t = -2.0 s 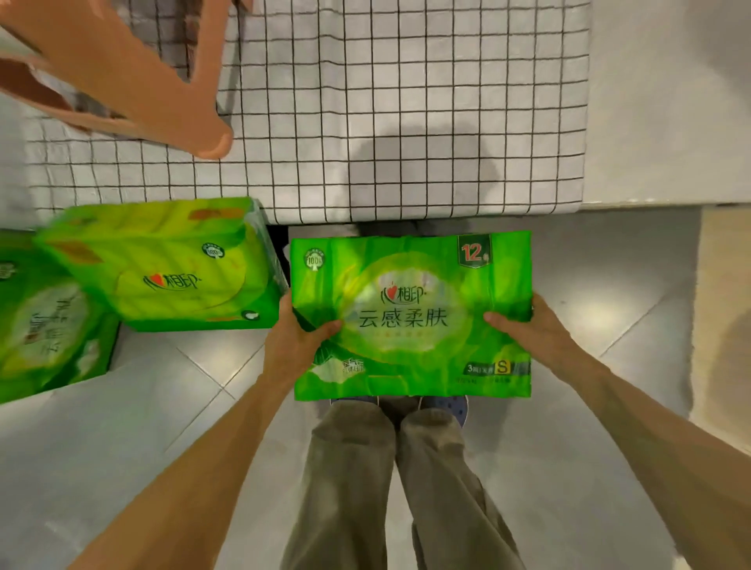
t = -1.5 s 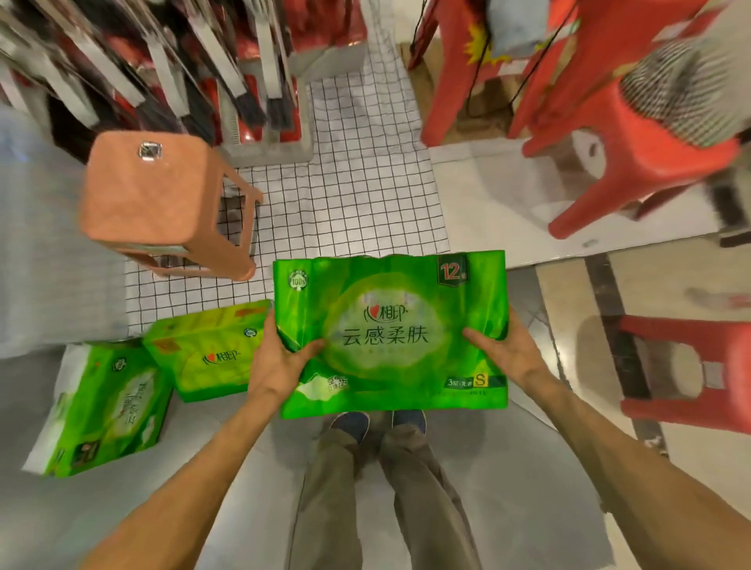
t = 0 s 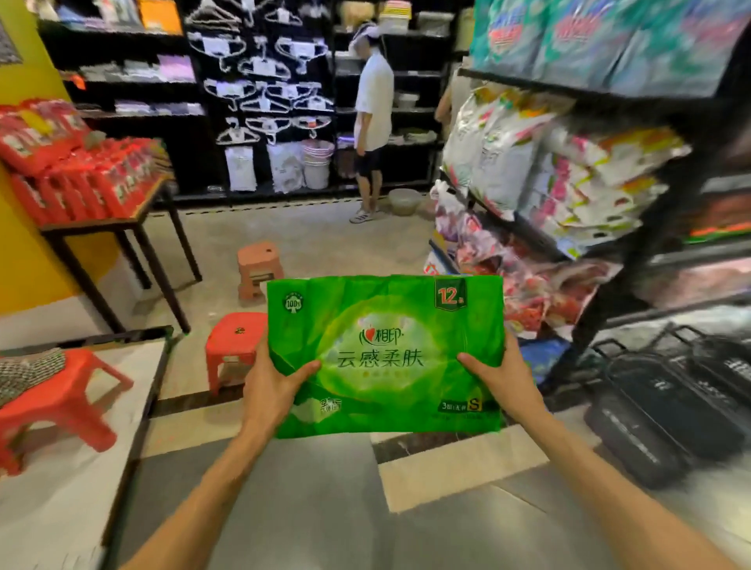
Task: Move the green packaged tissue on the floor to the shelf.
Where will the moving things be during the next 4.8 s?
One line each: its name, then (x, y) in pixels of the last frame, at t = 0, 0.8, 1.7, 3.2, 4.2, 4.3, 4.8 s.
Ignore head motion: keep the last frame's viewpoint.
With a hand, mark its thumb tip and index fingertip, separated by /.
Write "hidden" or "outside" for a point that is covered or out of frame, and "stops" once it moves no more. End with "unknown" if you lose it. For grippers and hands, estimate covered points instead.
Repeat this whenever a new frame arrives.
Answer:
green 12-pack of tissues: (386, 355) outside outside (739, 285) (655, 288) (651, 288) (644, 289)
left hand: (323, 360)/(275, 325) (717, 365)/(675, 319) outside (706, 297)/(677, 292) (630, 303)/(617, 299) (627, 301)/(611, 298) (635, 306)/(617, 299)
right hand: (458, 355)/(490, 327) outside outside outside/(741, 284) (676, 292)/(673, 286) (671, 289)/(672, 279) (661, 294)/(662, 284)

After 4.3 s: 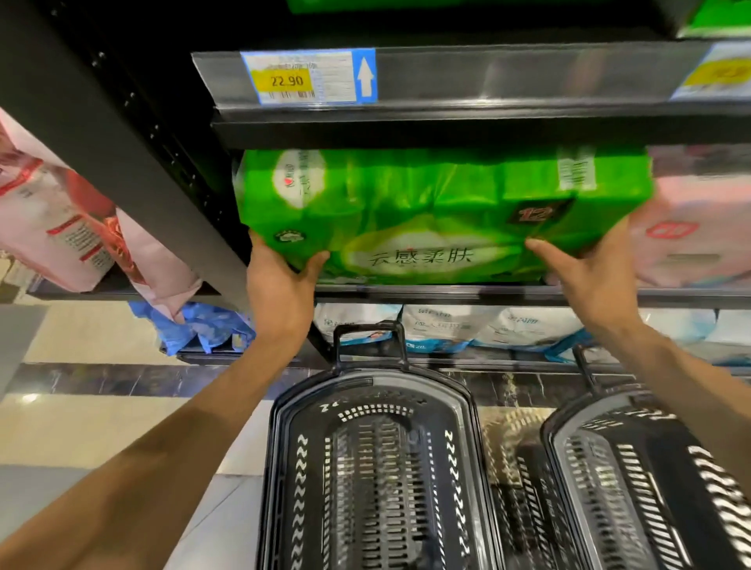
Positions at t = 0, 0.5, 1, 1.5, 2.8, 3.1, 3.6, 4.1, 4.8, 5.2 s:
green 12-pack of tissues: (440, 226) (432, 223) (436, 210) (435, 209) (169, 424) (169, 424) hidden hidden hidden hidden
left hand: (326, 252)/(278, 230) (355, 274)/(289, 238) (386, 223)/(309, 204) (372, 244)/(307, 205) unknown
right hand: (527, 245)/(576, 205) (506, 252)/(562, 216) (487, 223)/(538, 223) (489, 222)/(530, 233) unknown

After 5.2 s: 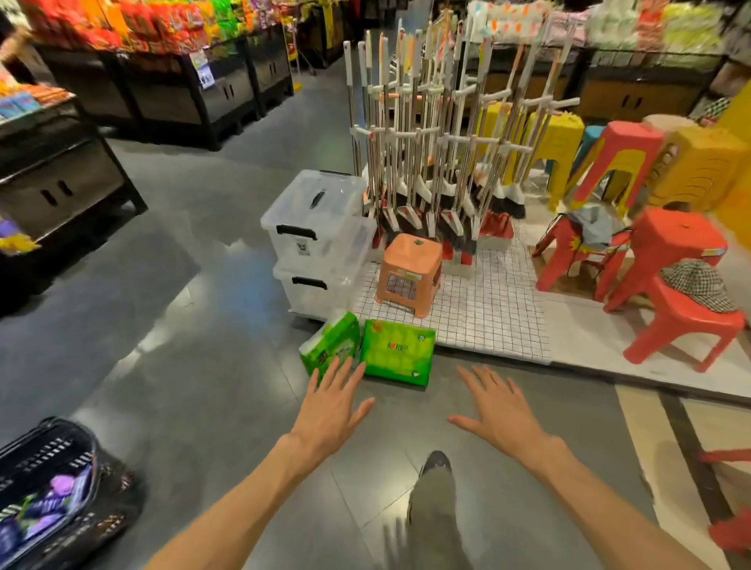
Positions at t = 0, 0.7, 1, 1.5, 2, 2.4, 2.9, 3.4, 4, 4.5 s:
lime-green 10-pack of tissues: (398, 351) (398, 351) (398, 351) (398, 351) (399, 347) (408, 334) (430, 282) (476, 233) (556, 274) (594, 550)
left hand: (373, 396)/(363, 359) (399, 274)/(384, 277) (384, 303)/(374, 302) (378, 346)/(365, 335) (382, 341)/(366, 339) (389, 328)/(373, 325) (408, 274)/(389, 268) (448, 219)/(433, 204) (532, 232)/(540, 221) (585, 452)/(634, 426)
right hand: (448, 413)/(460, 362) (442, 288)/(451, 274) (429, 310)/(439, 302) (417, 351)/(434, 347) (414, 352)/(428, 349) (423, 332)/(442, 338) (453, 284)/(474, 286) (507, 241)/(541, 242) (579, 297)/(645, 335) outside

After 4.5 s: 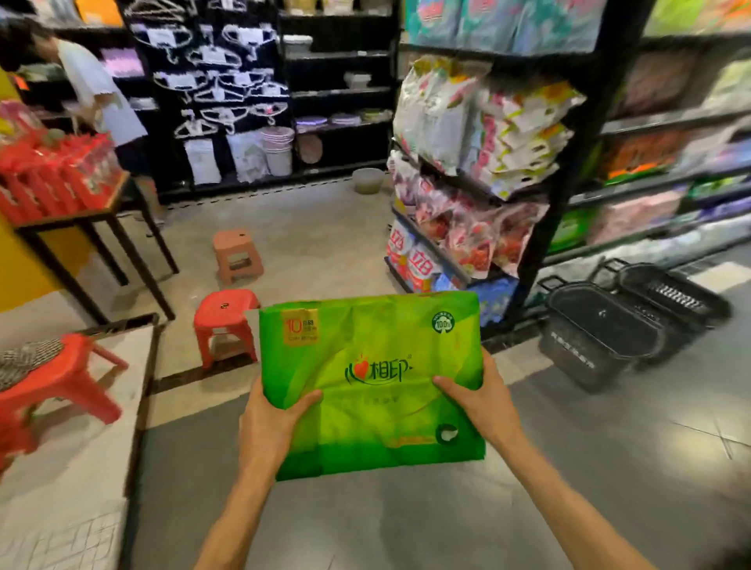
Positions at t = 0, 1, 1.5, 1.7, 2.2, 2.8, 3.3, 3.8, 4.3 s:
lime-green 10-pack of tissues: (372, 382) (712, 279) outside outside (718, 186) (661, 161) (638, 150) (612, 160) (599, 169)
left hand: (320, 393)/(281, 369) (660, 267)/(628, 249) (707, 233)/(676, 220) (721, 217)/(686, 206) (694, 181)/(651, 184) (637, 170)/(610, 164) (624, 166)/(600, 160) (598, 178)/(595, 176) (587, 178)/(561, 184)
right hand: (435, 380)/(466, 343) outside outside outside (749, 189)/outside (682, 168)/(681, 159) (652, 164)/(650, 153) (626, 171)/(623, 165) (612, 174)/(612, 166)

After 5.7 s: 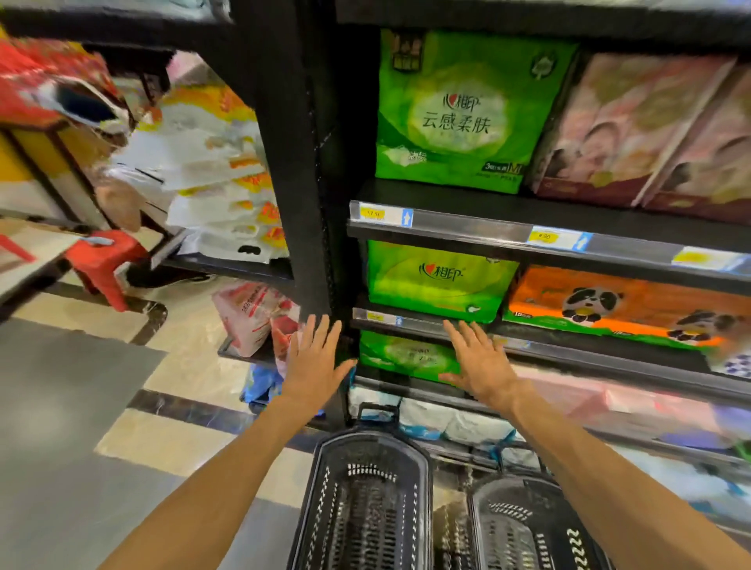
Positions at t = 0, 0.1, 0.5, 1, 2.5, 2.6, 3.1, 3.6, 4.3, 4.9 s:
left hand: (353, 360)/(337, 324) (329, 367)/(312, 334) (125, 426)/(114, 379) outside outside outside outside outside outside outside
right hand: (437, 373)/(449, 319) (412, 381)/(423, 324) (212, 422)/(220, 351) outside outside outside outside outside outside outside

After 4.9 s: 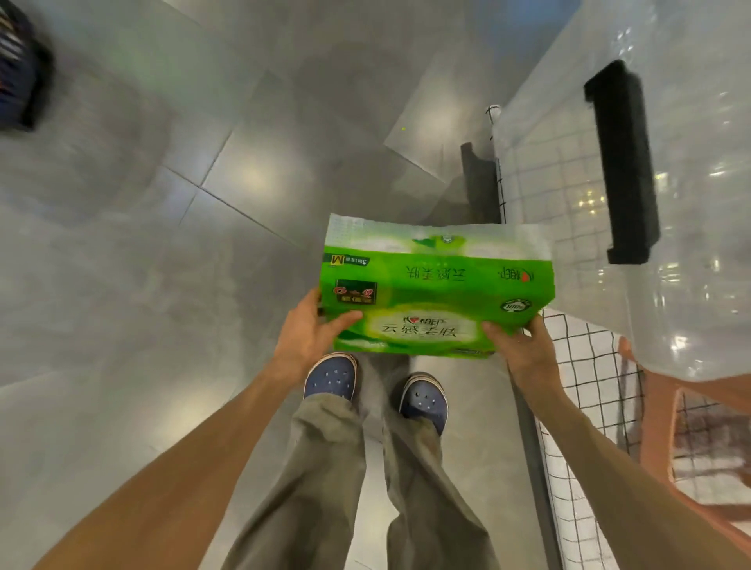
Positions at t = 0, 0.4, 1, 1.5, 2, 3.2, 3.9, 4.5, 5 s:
green 6+2 tissue pack with handle: (434, 294) (345, 325) hidden hidden hidden hidden hidden hidden hidden
left hand: (358, 316)/(342, 296) (194, 345)/(178, 323) unknown
right hand: (482, 327)/(500, 308) (429, 339)/(486, 277) unknown

